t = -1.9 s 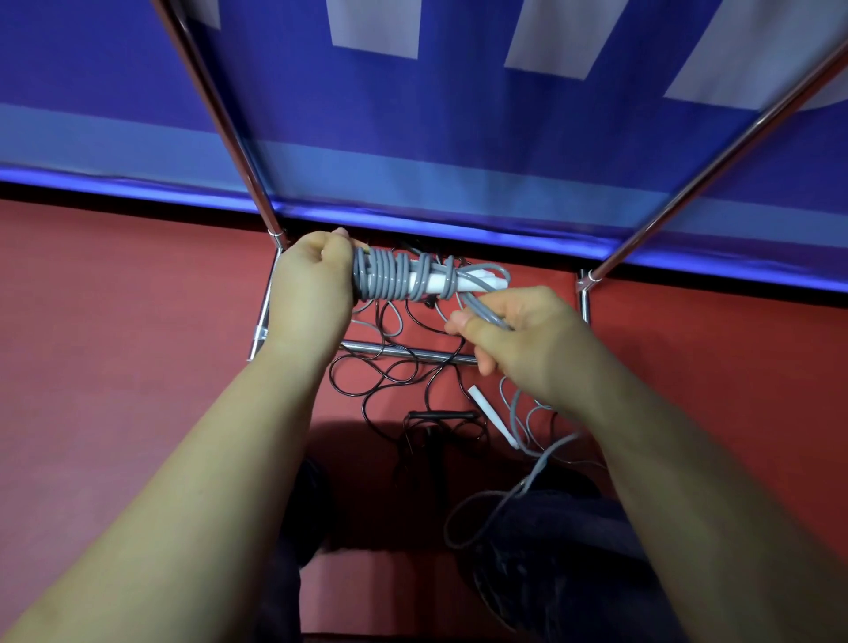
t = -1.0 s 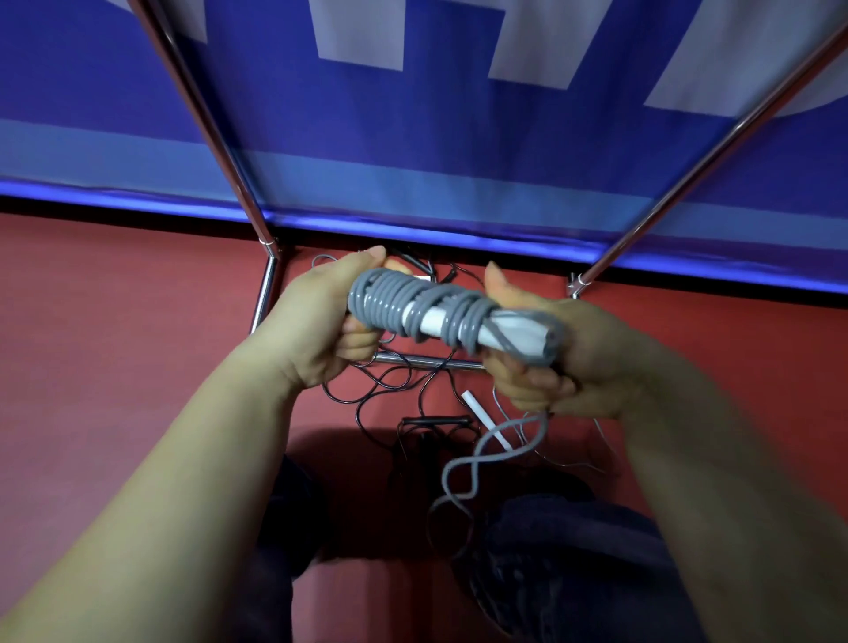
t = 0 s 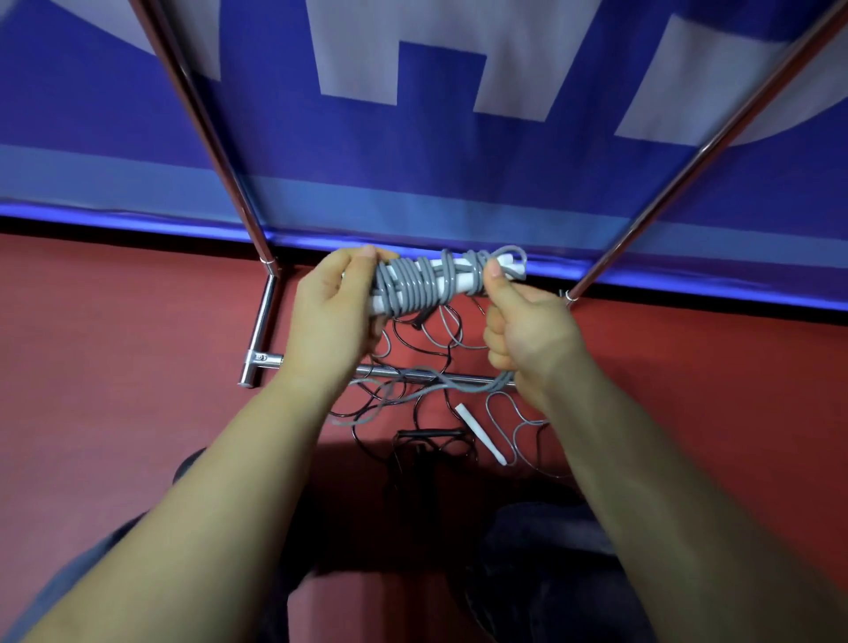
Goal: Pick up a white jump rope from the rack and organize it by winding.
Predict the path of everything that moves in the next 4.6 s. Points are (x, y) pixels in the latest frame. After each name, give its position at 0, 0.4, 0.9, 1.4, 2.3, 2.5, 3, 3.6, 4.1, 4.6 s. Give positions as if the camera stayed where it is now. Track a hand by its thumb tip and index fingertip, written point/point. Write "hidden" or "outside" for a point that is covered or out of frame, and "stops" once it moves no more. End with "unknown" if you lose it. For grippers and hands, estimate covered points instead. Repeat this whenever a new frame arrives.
gray jump rope with white handles: (431, 281) (443, 491) hidden hidden hidden hidden hidden hidden hidden hidden
left hand: (367, 248)/(397, 268) outside/(512, 561) unknown
right hand: (483, 262)/(500, 314) (499, 380)/(477, 451) unknown

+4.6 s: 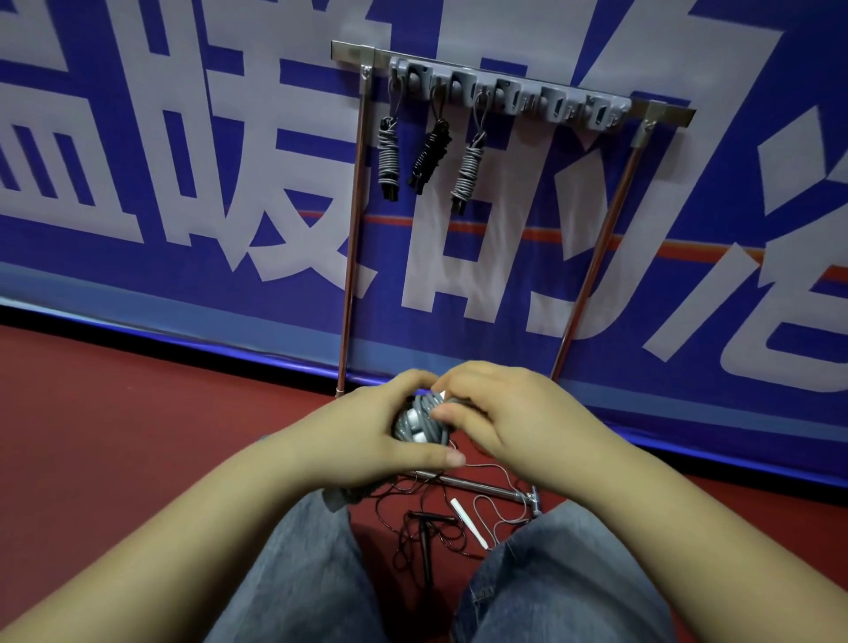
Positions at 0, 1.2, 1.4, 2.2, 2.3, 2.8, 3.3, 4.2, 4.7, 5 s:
gray jump rope with white handles: (413, 427) (395, 438) (393, 438) (420, 413) (417, 411) (417, 411) (416, 408) (398, 408) (472, 428) (480, 362)
left hand: (472, 459)/(455, 401) (445, 392)/(431, 400) (442, 394)/(430, 398) (462, 401)/(455, 302) (458, 399)/(452, 309) (454, 402)/(448, 307) (458, 396)/(406, 273) (440, 433)/(427, 391) (531, 350)/(522, 357) (530, 305)/(532, 312)
right hand: (427, 400)/(429, 396) (470, 356)/(452, 406) (456, 377)/(445, 423) (444, 356)/(456, 387) (438, 364)/(463, 357) (458, 372)/(445, 351) (440, 361)/(442, 347) (495, 330)/(483, 341) (506, 293)/(498, 310) (540, 252)/(530, 262)

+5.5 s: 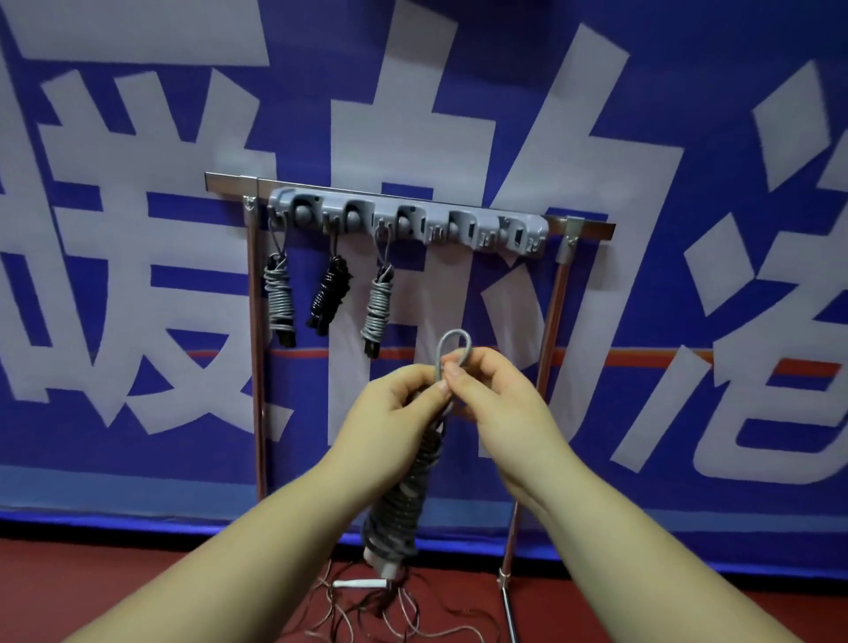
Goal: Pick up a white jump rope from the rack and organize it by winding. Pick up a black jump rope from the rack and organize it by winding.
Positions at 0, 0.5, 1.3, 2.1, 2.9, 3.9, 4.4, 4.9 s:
gray jump rope with white handles: (407, 480) (420, 328) (428, 277) hidden hidden hidden hidden hidden
black jump rope: (378, 617) (378, 617) (378, 617) (378, 617) (352, 630) (350, 636) (358, 555) (377, 587)
left hand: (450, 380)/(470, 383) (437, 252)/(452, 252) (425, 277)/(423, 261) (347, 584)/(348, 571) (344, 636)/(348, 624) (348, 636)/(346, 635) (354, 558)/(349, 561) (369, 536)/(378, 544)
right hand: (442, 363)/(431, 365) (438, 243)/(430, 251) (430, 268)/(433, 263) (362, 589)/(368, 592) outside/(357, 642) (350, 631)/(348, 619) (369, 560)/(362, 542) (361, 619)/(364, 594)

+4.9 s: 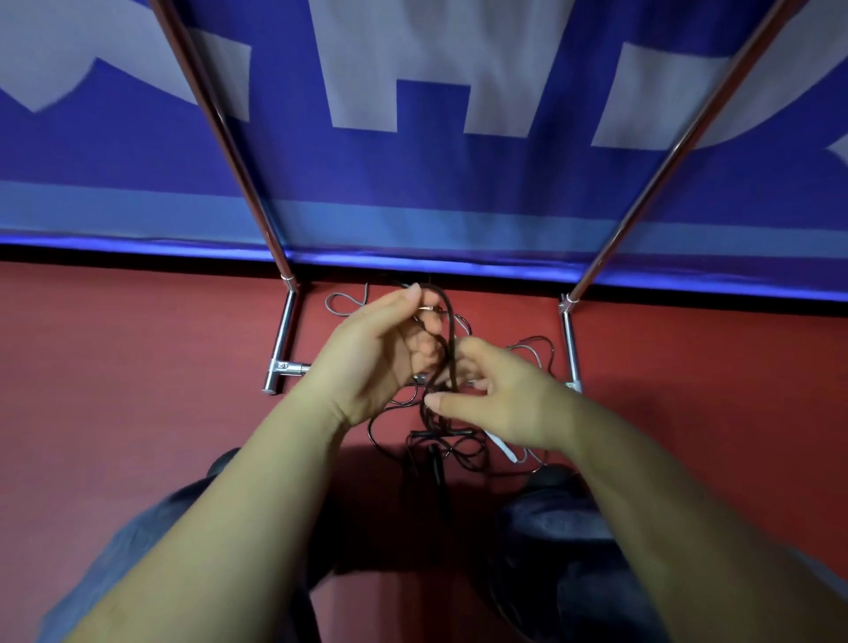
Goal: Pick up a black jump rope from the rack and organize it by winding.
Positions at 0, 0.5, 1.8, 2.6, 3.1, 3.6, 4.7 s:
black jump rope: (443, 365) (453, 291) (458, 293) (419, 286) (440, 314) (419, 295) (423, 299)
left hand: (423, 289)/(442, 302) (454, 291)/(468, 331) (488, 327)/(491, 352) (374, 269)/(389, 262) (484, 331)/(483, 339) (439, 318)/(448, 310) (448, 314)/(455, 327)
right hand: (419, 402)/(421, 369) (467, 277)/(455, 291) (478, 273)/(460, 268) (423, 326)/(411, 345) (448, 286)/(440, 295) (461, 288)/(446, 303) (465, 285)/(459, 289)

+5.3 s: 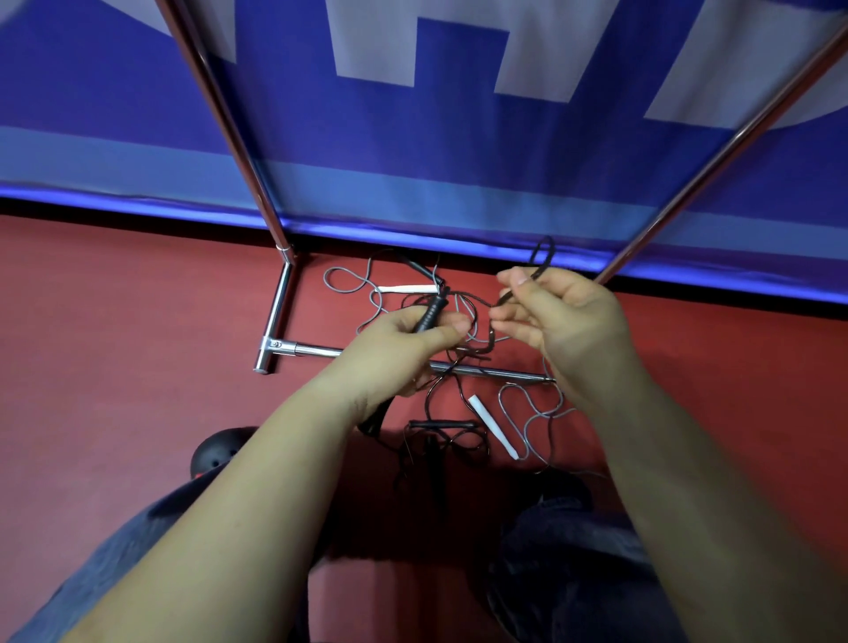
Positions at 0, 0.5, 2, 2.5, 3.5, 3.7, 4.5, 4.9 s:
black jump rope: (437, 338) (446, 341) (421, 340) (410, 337) (413, 336) (414, 332) (419, 335) (437, 345)
left hand: (467, 328)/(471, 326) (472, 326)/(484, 343) (446, 302)/(462, 311) (421, 278)/(427, 276) (427, 282)/(437, 281) (428, 270)/(442, 266) (432, 283)/(444, 277) (471, 329)/(490, 323)
right hand: (507, 271)/(497, 278) (529, 264)/(512, 270) (451, 321)/(444, 342) (459, 330)/(461, 350) (439, 362)/(441, 361) (452, 327)/(449, 355) (445, 358)/(443, 370) (494, 283)/(480, 290)

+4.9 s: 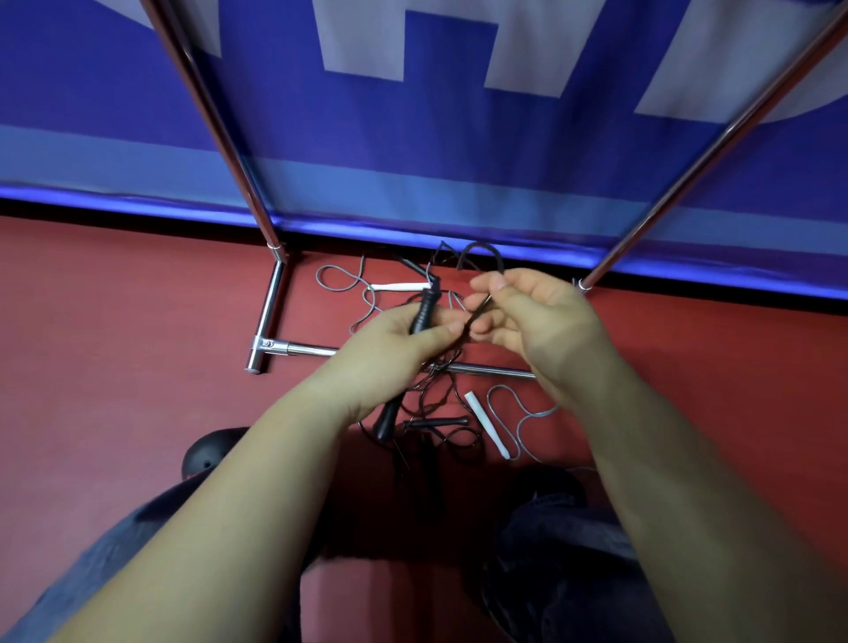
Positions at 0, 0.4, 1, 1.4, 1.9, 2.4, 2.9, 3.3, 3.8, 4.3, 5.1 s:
black jump rope: (427, 342) (425, 344) (423, 343) (397, 330) (445, 342) (400, 329) (433, 334) (402, 331) (421, 344) (403, 337) (434, 345)
left hand: (461, 325)/(479, 320) (457, 329)/(464, 330) (444, 313)/(462, 324) (405, 258)/(425, 257) (466, 354)/(475, 356) (406, 268)/(416, 264) (449, 341)/(462, 345) (419, 274)/(431, 270) (453, 323)/(473, 310) (418, 264)/(434, 269) (462, 337)/(481, 332)
right hand: (483, 279)/(469, 286) (469, 281)/(461, 279) (511, 253)/(503, 256) (420, 362)/(416, 373) (526, 248)/(510, 250) (437, 346)/(434, 351) (509, 257)/(498, 257) (443, 342)/(445, 355) (505, 255)/(482, 278) (434, 331)/(434, 336) (501, 258)/(489, 262)

